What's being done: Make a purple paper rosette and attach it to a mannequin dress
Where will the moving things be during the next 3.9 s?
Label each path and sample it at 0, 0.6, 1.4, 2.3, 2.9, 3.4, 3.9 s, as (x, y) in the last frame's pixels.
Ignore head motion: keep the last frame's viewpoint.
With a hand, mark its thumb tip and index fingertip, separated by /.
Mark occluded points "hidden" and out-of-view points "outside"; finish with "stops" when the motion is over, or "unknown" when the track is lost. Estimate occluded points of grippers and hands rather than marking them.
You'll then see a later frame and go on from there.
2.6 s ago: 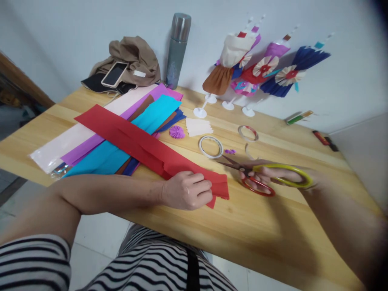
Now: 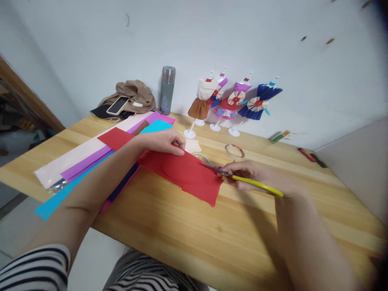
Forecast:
red crepe paper sheet: (167, 166) (169, 167) (172, 166) stops
scissors with yellow and red handles: (230, 176) (233, 176) (236, 175) (235, 176) (235, 177) (234, 176) (240, 181)
left hand: (181, 155)/(177, 156) (184, 154)/(179, 157) (187, 154)/(182, 157) (189, 157)/(183, 159) (189, 158)/(183, 160) (191, 159)/(183, 161) (188, 156)/(182, 158)
right hand: (232, 187)/(223, 182) (235, 186)/(221, 180) (239, 185)/(232, 184) (236, 187)/(222, 179) (236, 187)/(222, 181) (235, 186)/(222, 182) (246, 194)/(234, 183)

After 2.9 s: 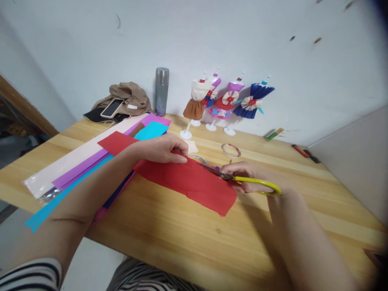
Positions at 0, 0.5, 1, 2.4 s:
red crepe paper sheet: (170, 171) (171, 173) (170, 170) (184, 164)
scissors with yellow and red handles: (231, 178) (230, 177) (237, 181) (218, 161)
left hand: (185, 160)/(179, 163) (187, 162)/(179, 164) (183, 158)/(178, 161) (180, 149)/(182, 145)
right hand: (232, 189)/(218, 183) (232, 187)/(219, 184) (243, 195)/(231, 184) (202, 169)/(207, 159)

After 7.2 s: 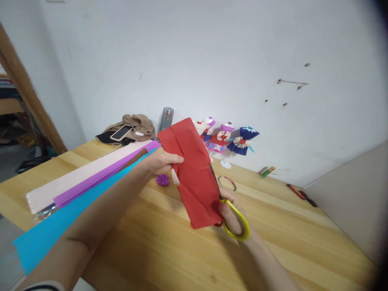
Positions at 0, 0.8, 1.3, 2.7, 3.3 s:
red crepe paper sheet: (194, 166) (196, 168) (198, 172) (200, 181) (202, 183)
left hand: (188, 159)/(195, 142) (190, 164)/(195, 152) (192, 170)/(199, 157) (204, 167)/(202, 157) (206, 171)/(204, 160)
right hand: (219, 203)/(202, 201) (220, 200)/(199, 192) (222, 199)/(199, 185) unknown

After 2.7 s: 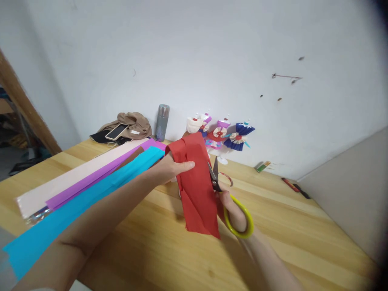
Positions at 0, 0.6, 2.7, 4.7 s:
red crepe paper sheet: (196, 178) (199, 180) (206, 185) (190, 173)
left hand: (200, 164)/(198, 154) (202, 168)/(201, 157) (203, 171)/(212, 164) (185, 142)/(187, 133)

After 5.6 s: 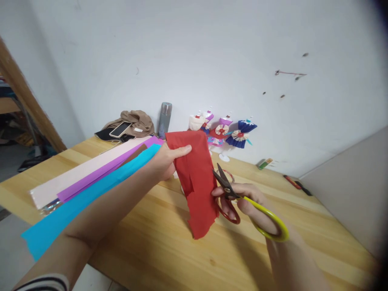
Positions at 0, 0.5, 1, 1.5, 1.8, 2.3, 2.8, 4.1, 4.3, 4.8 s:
red crepe paper sheet: (195, 167) (197, 164) (198, 163) (198, 156) (198, 153) stops
left hand: (196, 145)/(196, 139) (197, 144)/(194, 137) (197, 144)/(197, 136) (205, 158)/(205, 146) (203, 158)/(201, 145) (203, 157)/(198, 141) (203, 157)/(197, 140) (204, 158)/(195, 146) (204, 160)/(197, 148) (204, 161)/(194, 149)

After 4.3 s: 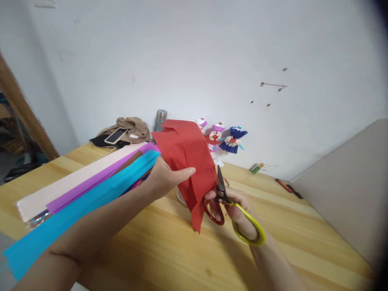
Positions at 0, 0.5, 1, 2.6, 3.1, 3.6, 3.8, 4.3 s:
red crepe paper sheet: (192, 159) (190, 157) (190, 158) (194, 160) (197, 163) (198, 164) (194, 173) (183, 170)
scissors with yellow and red handles: (224, 199) (222, 198) (223, 199) (228, 198) (233, 201) (235, 202) (230, 203) (220, 199)
left hand: (197, 167)/(190, 154) (196, 167)/(187, 156) (195, 168)/(186, 157) (201, 179)/(196, 173) (202, 183)/(197, 174) (206, 198)/(202, 180) (190, 164)/(196, 164) (189, 154)/(186, 147)
right hand: (230, 207)/(207, 199) (227, 207)/(205, 198) (229, 206)/(207, 200) (228, 202)/(213, 202) (234, 209)/(216, 205) (233, 211)/(216, 208) (227, 215)/(216, 212) (212, 207)/(205, 203)

